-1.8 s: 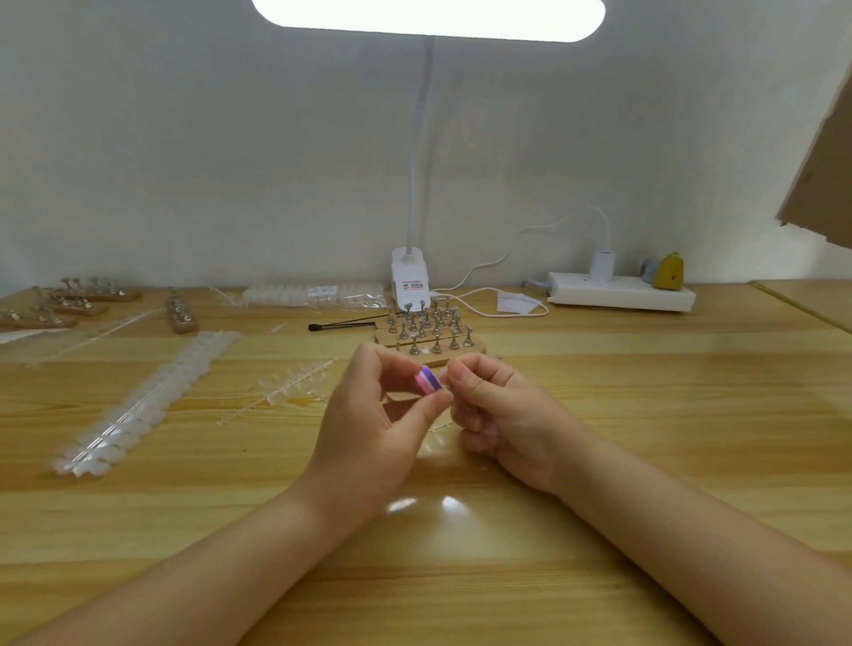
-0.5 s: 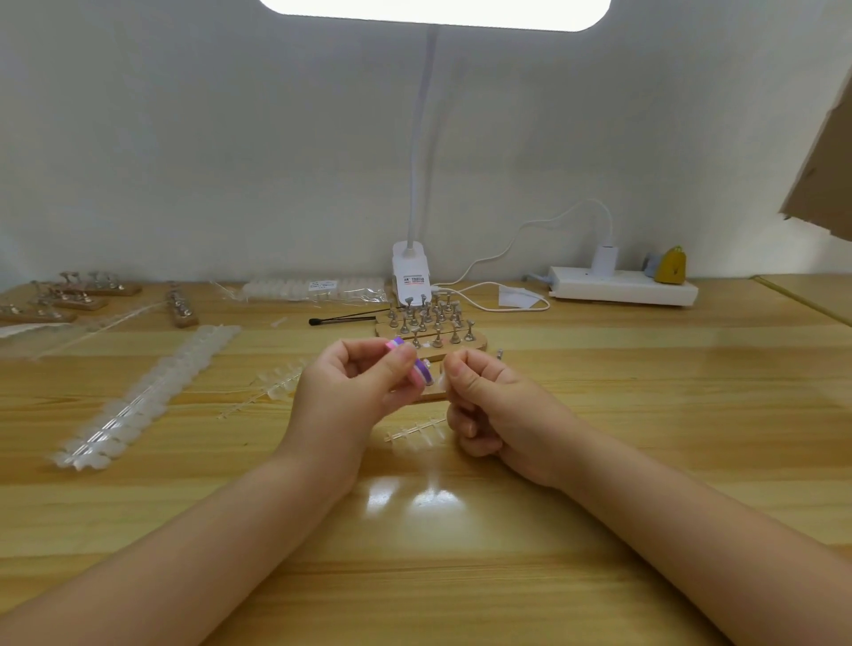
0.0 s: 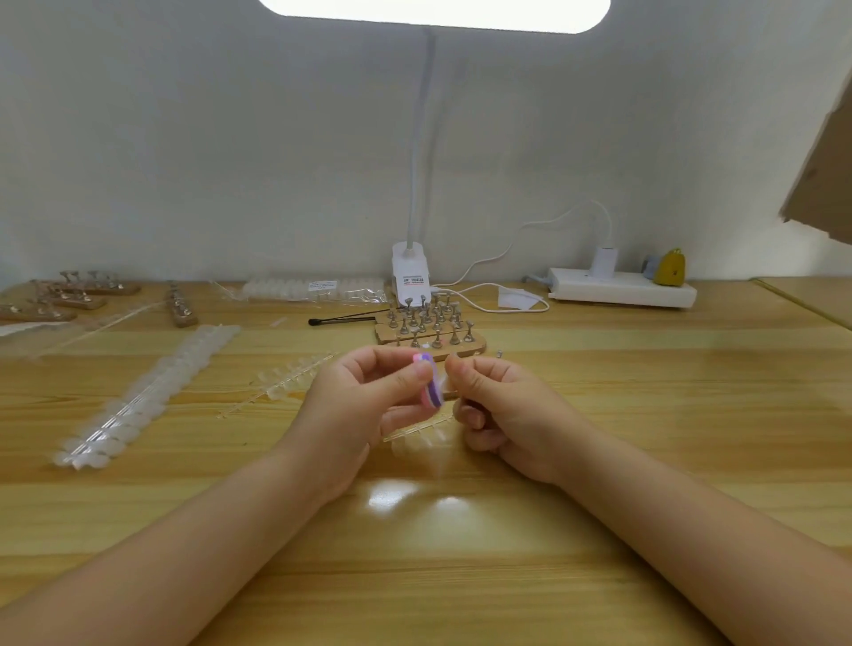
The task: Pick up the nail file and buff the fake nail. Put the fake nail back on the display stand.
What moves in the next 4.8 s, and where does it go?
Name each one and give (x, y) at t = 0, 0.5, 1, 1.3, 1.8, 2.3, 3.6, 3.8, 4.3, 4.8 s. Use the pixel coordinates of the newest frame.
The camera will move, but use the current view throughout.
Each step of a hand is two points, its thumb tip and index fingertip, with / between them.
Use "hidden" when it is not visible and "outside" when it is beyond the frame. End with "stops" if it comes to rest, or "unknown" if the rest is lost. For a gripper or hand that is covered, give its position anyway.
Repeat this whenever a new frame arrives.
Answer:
pink and purple nail buffer: (429, 381) (375, 391) (385, 401) (379, 399) (377, 396) (378, 397) stops
clear fake nail: (443, 373) (452, 368) (437, 392) (416, 373) (410, 374) (414, 371) (429, 379) (428, 381) (429, 382) (441, 370)
small metal nail holder peg: (499, 357) (499, 357) (499, 357) (499, 357) (498, 361) (483, 354) (434, 385) (435, 386) (434, 388) (443, 379)
left hand: (426, 372)/(428, 359) (386, 383)/(385, 371) (450, 410)/(449, 388) (428, 386)/(415, 371) (419, 381)/(408, 371) (427, 381)/(417, 369) (442, 396)/(429, 377) (445, 396)/(431, 380) (443, 397)/(431, 380) (450, 391)/(430, 360)
right hand: (446, 361)/(441, 386) (452, 354)/(448, 380) (436, 371)/(432, 401) (493, 321)/(495, 352) (491, 364)/(498, 363) (484, 359)/(477, 360) (439, 390)/(429, 383) (441, 390)/(429, 384) (439, 392)/(427, 384) (447, 385)/(443, 385)

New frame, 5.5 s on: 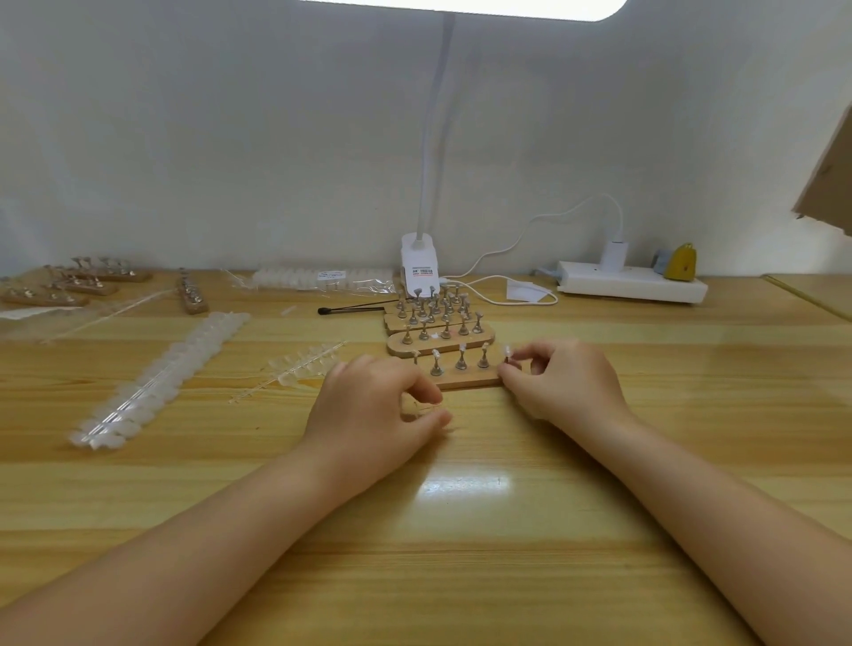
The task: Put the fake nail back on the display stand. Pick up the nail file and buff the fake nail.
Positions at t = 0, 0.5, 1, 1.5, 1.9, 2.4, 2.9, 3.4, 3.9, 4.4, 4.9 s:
pink and purple nail buffer: (396, 395) (397, 400) (395, 396) (394, 393) (392, 390) (450, 358) (434, 363) (448, 358) (434, 343) (444, 360) (434, 354)
clear fake nail: hidden hidden (440, 369) (461, 359) (460, 352) (458, 352) (456, 353) (455, 353) (453, 353) (458, 352) (462, 350)
short clear plastic strip of nail tips: (425, 412) (429, 361) (433, 365) (435, 398) (438, 429) stops
left hand: (456, 410)/(441, 404) (418, 349)/(428, 349) (427, 366)/(429, 365) (397, 357)/(402, 358) (402, 367)/(385, 358) (451, 364)/(445, 339) (423, 364)/(436, 341) (437, 359)/(448, 332) (425, 345)/(436, 320) (447, 362)/(433, 347) (438, 357)/(427, 339)
right hand: (502, 361)/(505, 352) (437, 380)/(436, 391) (445, 369)/(446, 383) (461, 359)/(465, 376) (458, 356)/(463, 364) (458, 364)/(454, 371) (461, 359)/(459, 364) (460, 360)/(459, 365) (458, 360)/(456, 364) (460, 365)/(459, 371) (460, 364)/(460, 373)

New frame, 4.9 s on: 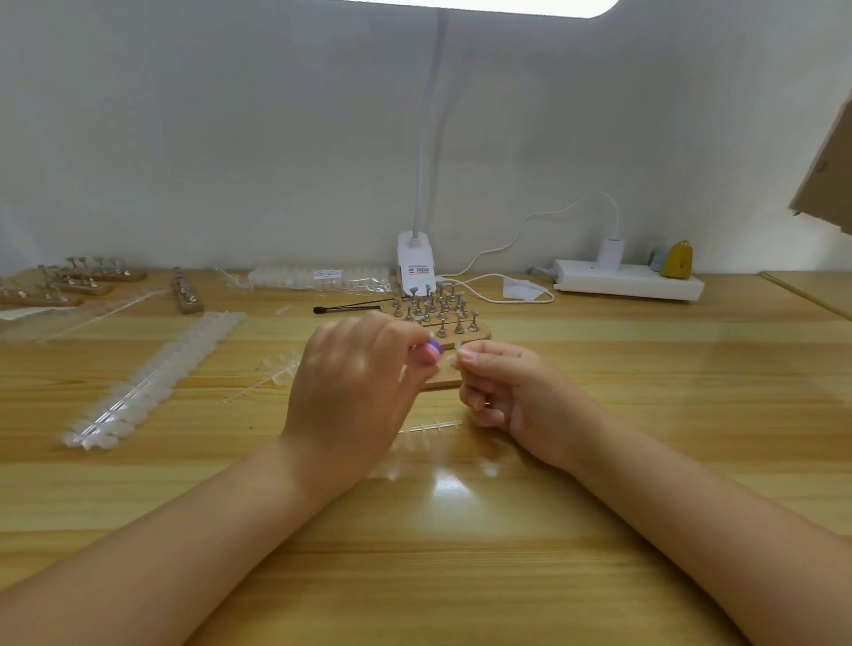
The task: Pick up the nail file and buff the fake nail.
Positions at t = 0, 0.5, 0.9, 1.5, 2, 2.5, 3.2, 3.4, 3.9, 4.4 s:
pink and purple nail buffer: (429, 352) (445, 358) (426, 350) (429, 352) (446, 357) (430, 346) (432, 350) (429, 348) (451, 382) (434, 367)
left hand: (433, 355)/(422, 337) (442, 358)/(434, 344) (424, 351)/(412, 341) (426, 352)/(418, 340) (436, 353)/(435, 339) (428, 348)/(425, 328) (439, 352)/(431, 335) (433, 349)/(429, 334) (447, 379)/(453, 364) (430, 362)/(441, 349)

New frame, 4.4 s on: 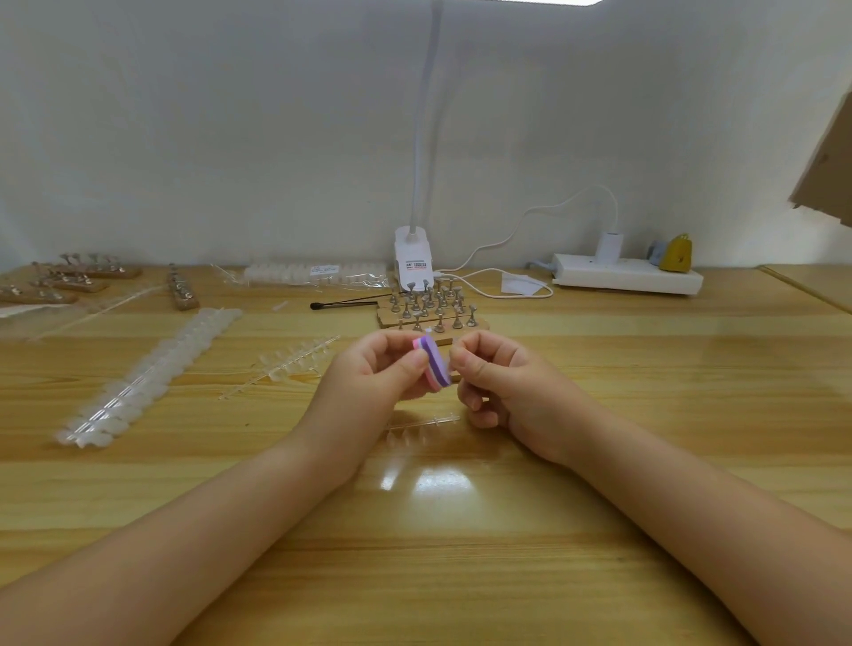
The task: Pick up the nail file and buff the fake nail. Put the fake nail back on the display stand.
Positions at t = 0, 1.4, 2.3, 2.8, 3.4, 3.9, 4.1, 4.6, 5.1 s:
pink and purple nail buffer: (431, 362) (403, 395) (400, 401) stops
clear fake nail: (450, 352) (443, 367) (402, 358) (396, 349) (400, 352) (422, 353) (428, 355) (433, 360) (440, 365)
small metal nail holder peg: hidden (477, 346) (477, 346) (483, 351) (480, 353) (444, 360) (437, 361) (439, 364) (444, 370)
left hand: (427, 358)/(438, 344) (454, 380)/(453, 365) (406, 356)/(398, 352) (397, 348)/(393, 348) (404, 352)/(396, 351) (432, 357)/(424, 351) (431, 364)/(431, 352) (447, 368)/(436, 355) (451, 373)/(449, 353)
right hand: (448, 355)/(452, 367) (441, 359)/(427, 380) (485, 349)/(491, 367) (484, 344)/(485, 360) (485, 342)/(484, 350) (450, 368)/(450, 369) (439, 371)/(438, 373) (439, 371)/(434, 368) (449, 376)/(441, 377)

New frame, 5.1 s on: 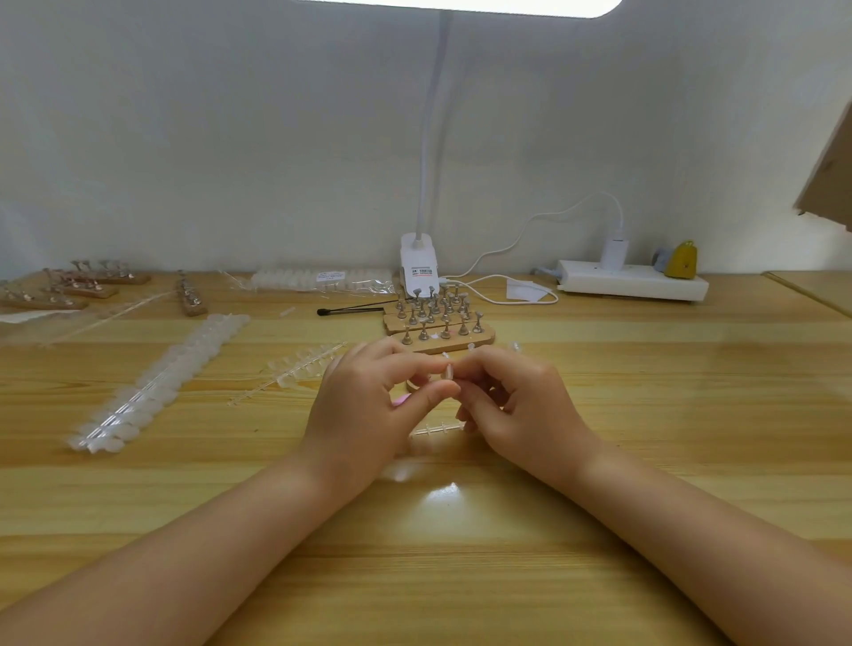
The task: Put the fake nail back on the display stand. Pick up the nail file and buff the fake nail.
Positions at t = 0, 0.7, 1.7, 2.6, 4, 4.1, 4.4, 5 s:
pink and purple nail buffer: (403, 401) hidden hidden (398, 392) (385, 390) (388, 385) (399, 370) (419, 339)
clear fake nail: (449, 372) (492, 350) (492, 348) (492, 348) (492, 348) (492, 348) (492, 348) hidden
small metal nail holder peg: (453, 377) (492, 358) (493, 354) (493, 354) (493, 354) (493, 354) hidden hidden
short clear plastic strip of nail tips: (434, 430) (434, 430) hidden (433, 386) (426, 412) (426, 412) (428, 414) (413, 427)
left hand: (459, 380)/(457, 360) (432, 370)/(435, 348) (432, 405)/(428, 413) (440, 398)/(428, 357) (431, 385)/(423, 378) (430, 384)/(430, 374) (436, 378)/(447, 363) (420, 343)/(419, 330)
right hand: (457, 382)/(449, 384) (490, 358)/(490, 364) (435, 415)/(437, 404) (454, 367)/(459, 385) (428, 382)/(422, 388) (429, 384)/(418, 383) (439, 375)/(434, 372) (452, 363)/(448, 371)

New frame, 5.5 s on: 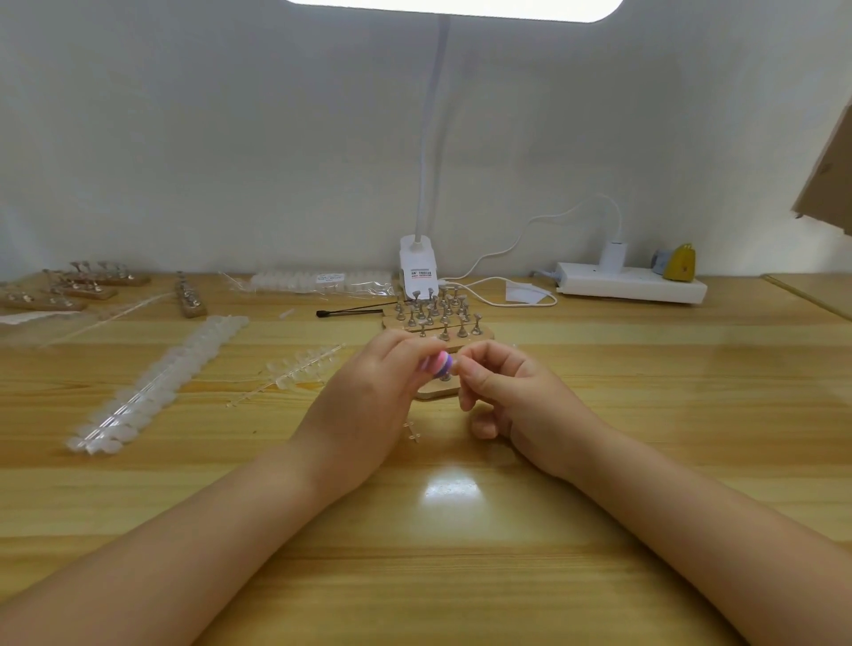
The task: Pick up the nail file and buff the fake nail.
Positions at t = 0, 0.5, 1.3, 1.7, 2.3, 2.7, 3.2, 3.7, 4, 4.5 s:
pink and purple nail buffer: (439, 364) (447, 356) (437, 360) (423, 349) (435, 362) (442, 359) (431, 356) (440, 366) (436, 365) (452, 361)
left hand: (437, 364)/(441, 344) (439, 360)/(443, 334) (431, 370)/(436, 343) (420, 361)/(419, 340) (432, 361)/(443, 328) (436, 360)/(448, 331) (429, 356)/(438, 331) (436, 365)/(450, 339) (432, 364)/(444, 341) (445, 368)/(444, 345)

